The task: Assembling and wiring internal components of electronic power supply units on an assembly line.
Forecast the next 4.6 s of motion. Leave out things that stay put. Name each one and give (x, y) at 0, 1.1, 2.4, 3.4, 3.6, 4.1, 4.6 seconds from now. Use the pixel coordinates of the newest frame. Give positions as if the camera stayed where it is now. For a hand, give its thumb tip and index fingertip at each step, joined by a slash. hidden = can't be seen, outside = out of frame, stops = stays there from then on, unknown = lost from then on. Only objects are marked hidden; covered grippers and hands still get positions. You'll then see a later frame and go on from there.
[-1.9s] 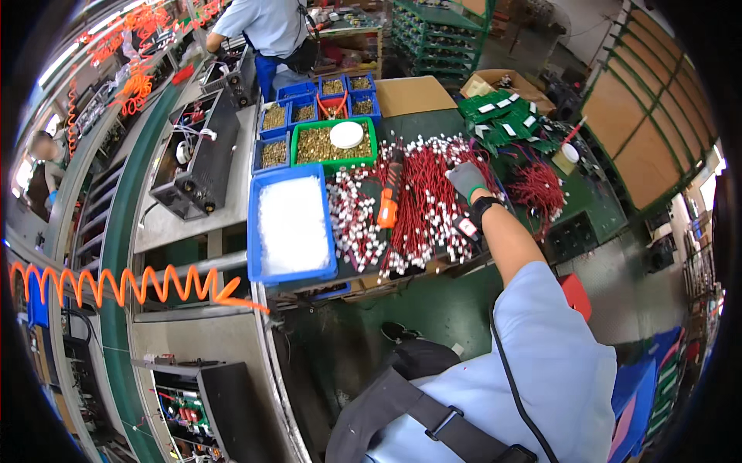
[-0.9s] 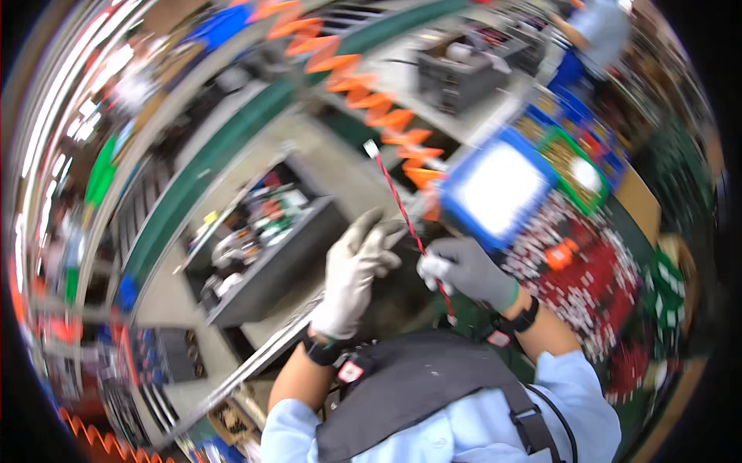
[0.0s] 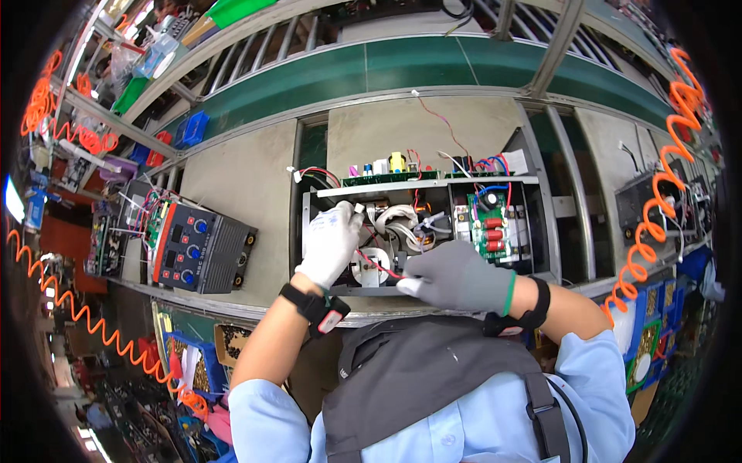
red-black twisted wire with white connectors: (378, 266) (363, 236) (366, 221) (367, 251) (365, 238) (365, 225) (349, 201)
left hand: (359, 216)/(350, 215) (357, 226)/(364, 234) (359, 217)/(365, 206) (353, 236)/(355, 233) (360, 224)/(366, 222) (352, 218)/(364, 227) (367, 232)/(358, 232)
right hand: (403, 287)/(417, 283) (372, 277)/(376, 274) (389, 235)/(381, 239) (344, 167)/(337, 173) (343, 193)/(337, 201) (355, 202)/(343, 212) (351, 201)/(346, 207)

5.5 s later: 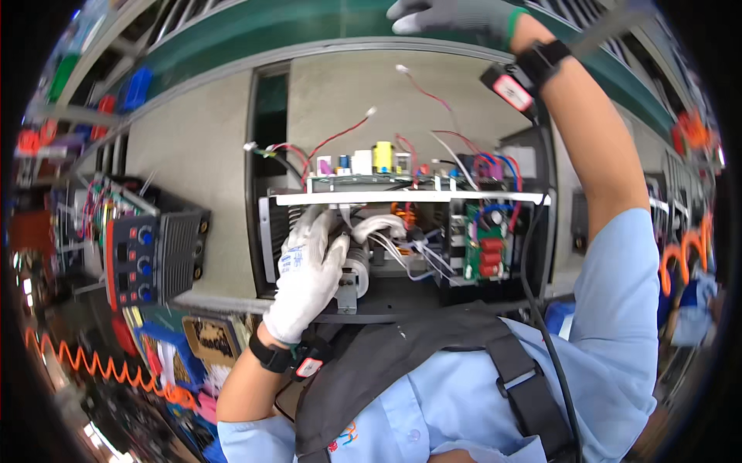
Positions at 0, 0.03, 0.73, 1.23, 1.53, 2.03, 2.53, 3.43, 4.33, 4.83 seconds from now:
open power supply chassis with green circuit board: (403, 231) (403, 231) (408, 222) (450, 220) (444, 236) stops
red-black twisted wire with white connectors: (330, 139) (330, 139) (330, 139) (330, 139) (330, 139) (330, 139) (368, 239) (345, 256) (359, 279) (374, 284)
left hand: (340, 245)/(330, 210) (345, 251)/(339, 218) (271, 221)/(279, 203) (307, 269)/(279, 245) (289, 310)/(290, 290) (318, 295)/(328, 280) (330, 282)/(333, 270) (248, 333)/(221, 318) (297, 333)/(281, 296) (309, 346)/(302, 309)
right hand: (406, 29)/(405, 17) (434, 28)/(429, 15) (542, 157)/(541, 143) (555, 253)/(569, 236) (598, 300)/(628, 273) (380, 316)/(362, 291) (393, 346)/(369, 304) (387, 297)/(381, 292) (394, 299)/(377, 302) (393, 299)/(389, 291)

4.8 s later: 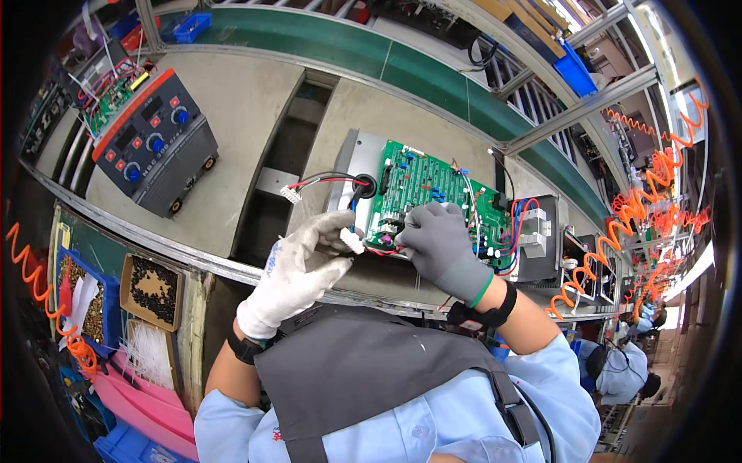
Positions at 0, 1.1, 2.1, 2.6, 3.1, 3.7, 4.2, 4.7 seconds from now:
red-black twisted wire with white connectors: (378, 251) (354, 230) stops
left hand: (344, 260)/(351, 219) (358, 225)/(340, 224) (350, 219)/(336, 218) (304, 208)/(295, 180) (413, 144)/(408, 110) (396, 150)/(396, 166) (409, 150)/(411, 123) (424, 143)/(412, 155)
right hand: (406, 253)/(406, 243) (544, 232)/(554, 213) (552, 236)/(546, 218) (551, 232)/(550, 220) (386, 164)/(381, 146) (421, 145)/(403, 114) (438, 113)/(420, 119) (420, 146)/(415, 127)

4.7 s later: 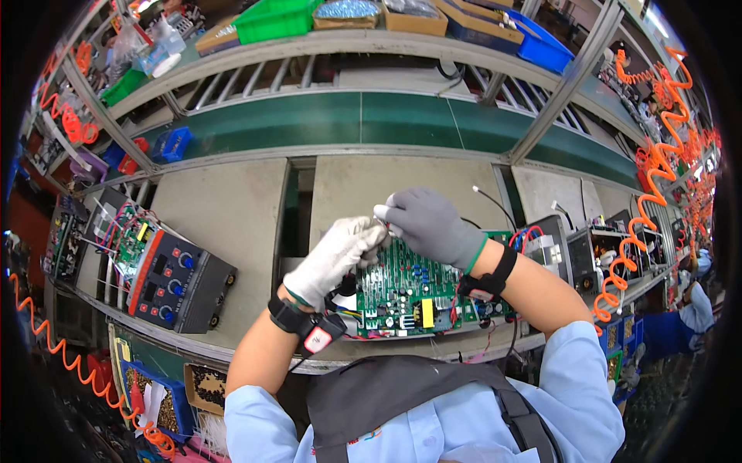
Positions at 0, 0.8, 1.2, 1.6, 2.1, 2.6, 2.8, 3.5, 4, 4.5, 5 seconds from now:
left hand: (388, 234)/(385, 245) (369, 245)/(381, 230) (369, 247)/(382, 231) (373, 250)/(381, 237) (311, 243)/(310, 225) (357, 271)/(356, 241) (357, 281)/(355, 253) (329, 283)/(330, 259) (327, 289)/(320, 261) (450, 305)/(438, 283) (424, 312)/(426, 297)
right hand: (393, 229)/(381, 212) (394, 238)/(391, 231) (396, 242)/(397, 233) (388, 248)/(394, 231) (468, 190)/(477, 195) (503, 228)/(504, 224) (509, 230)/(506, 228) (513, 238)/(510, 236) (506, 238)/(508, 235) (495, 226)/(493, 201) (504, 307)/(492, 306)

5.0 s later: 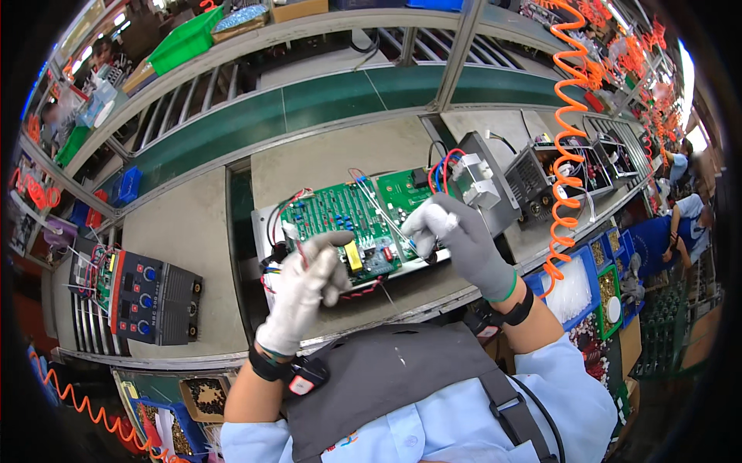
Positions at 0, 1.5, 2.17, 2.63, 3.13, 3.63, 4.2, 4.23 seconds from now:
left hand: (335, 248)/(346, 239) (360, 227)/(363, 240) (352, 216)/(361, 234) (253, 241)/(280, 243) (249, 241)/(276, 244) (252, 239)/(280, 241) (338, 240)/(328, 213) (329, 241)/(315, 206)
right hand: (424, 226)/(415, 230) (376, 195)/(379, 191) (373, 237)/(367, 222) (391, 206)/(391, 204) (391, 207)/(395, 206) (388, 210)/(391, 208) (342, 200)/(335, 205) (340, 204)/(339, 214)

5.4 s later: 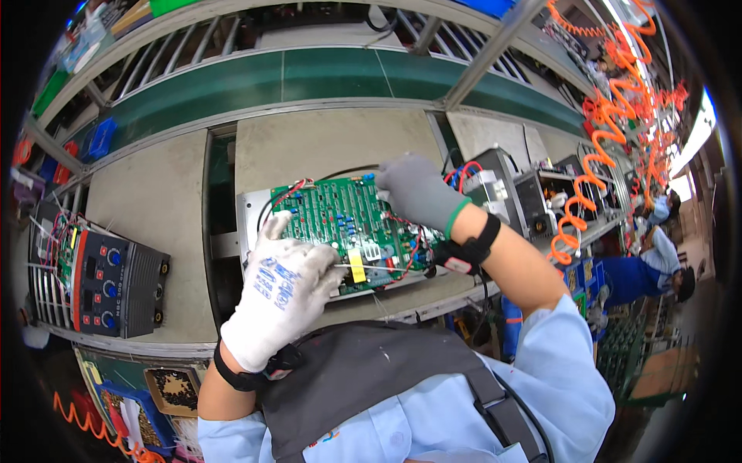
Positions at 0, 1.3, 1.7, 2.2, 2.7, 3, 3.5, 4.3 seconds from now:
left hand: (334, 271)/(329, 267) (306, 243)/(304, 206) (330, 198)/(317, 161) (297, 215)/(279, 158) (322, 203)/(324, 193) (302, 235)/(301, 241) (317, 266)/(314, 227) (243, 217)/(226, 186)
right hand: (390, 196)/(389, 193) (427, 202)/(411, 203) (499, 193)/(486, 197) (399, 147)/(383, 129) (346, 199)/(331, 186) (326, 209)/(322, 197) (317, 183)/(323, 173) (530, 150)/(538, 126)

